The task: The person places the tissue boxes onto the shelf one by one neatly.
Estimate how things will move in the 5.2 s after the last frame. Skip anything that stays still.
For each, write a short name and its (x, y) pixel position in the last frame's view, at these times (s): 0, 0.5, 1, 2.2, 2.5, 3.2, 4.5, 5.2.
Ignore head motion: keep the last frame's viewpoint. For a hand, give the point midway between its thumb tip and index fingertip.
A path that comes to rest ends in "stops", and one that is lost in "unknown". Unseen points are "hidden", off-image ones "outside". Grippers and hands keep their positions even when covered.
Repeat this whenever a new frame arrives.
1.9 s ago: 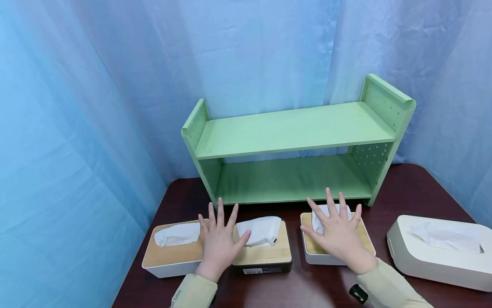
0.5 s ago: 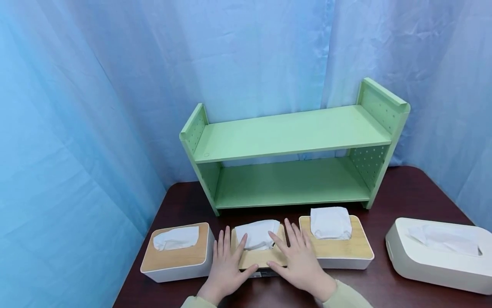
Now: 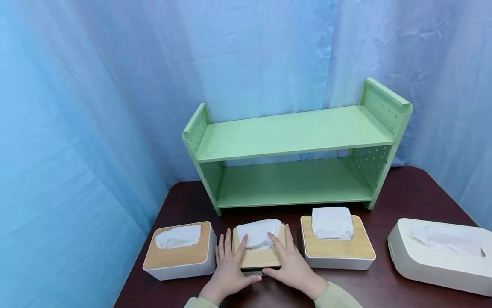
black tissue box with wooden lid: (260, 248) (260, 248) (260, 247) (258, 216) (257, 212) (255, 206) (251, 198) (251, 197)
left hand: (258, 253) (258, 253) (257, 251) (256, 220) (254, 216) (252, 210) (250, 220) unknown
right hand: (270, 249) (270, 252) (270, 252) (270, 219) (269, 216) (268, 209) (274, 220) (271, 226)

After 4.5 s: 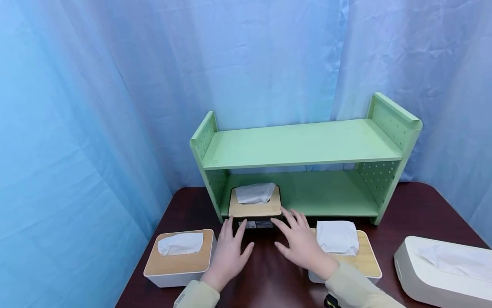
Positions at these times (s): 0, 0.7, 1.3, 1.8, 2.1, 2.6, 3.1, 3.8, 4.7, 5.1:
black tissue box with wooden lid: (255, 206) (255, 205) (253, 195) (252, 191) stops
right hand: (277, 230) (274, 236) (270, 223) (266, 213) unknown

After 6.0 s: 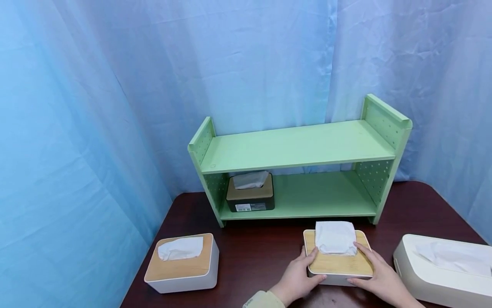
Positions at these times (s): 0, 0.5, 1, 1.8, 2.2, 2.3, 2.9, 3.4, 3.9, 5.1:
white tissue box with yellow bamboo lid: (338, 255) (335, 252) (322, 231) (314, 223) (314, 216) (315, 215) (313, 208) (313, 207) (314, 208) (311, 195)
left hand: (325, 258) (321, 257) (307, 239) (301, 229) (301, 221) (301, 219) (300, 211) (300, 220) unknown
right hand: (352, 259) (348, 256) (335, 236) (328, 227) (329, 219) (329, 218) (329, 210) (336, 219) (330, 234) (325, 215)

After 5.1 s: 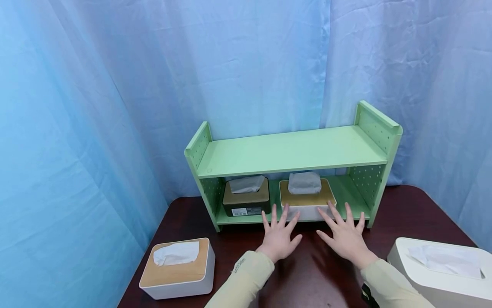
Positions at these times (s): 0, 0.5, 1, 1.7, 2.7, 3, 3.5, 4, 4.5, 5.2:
right hand: (320, 218) (320, 213) (319, 210) (321, 220) (310, 242) (309, 243) (303, 241) (283, 230) (244, 245) (226, 257)

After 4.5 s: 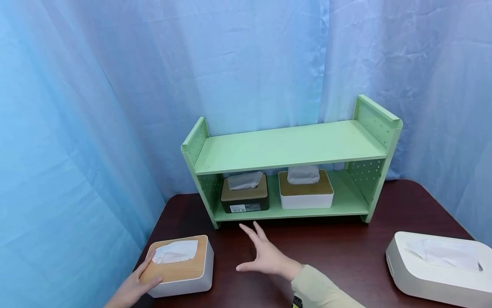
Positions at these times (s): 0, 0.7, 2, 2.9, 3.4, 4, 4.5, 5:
white tissue box with orange wooden lid: (178, 264) (185, 264) (223, 257) (249, 255) (259, 255) (261, 246) (260, 214) (259, 178)
left hand: (164, 260) (172, 260) (211, 254) (237, 258) (246, 259) (247, 249) (237, 224) (236, 190)
right hand: (243, 242) (225, 255) (241, 260) (266, 257) (277, 257) (281, 250) (283, 223) (283, 189)

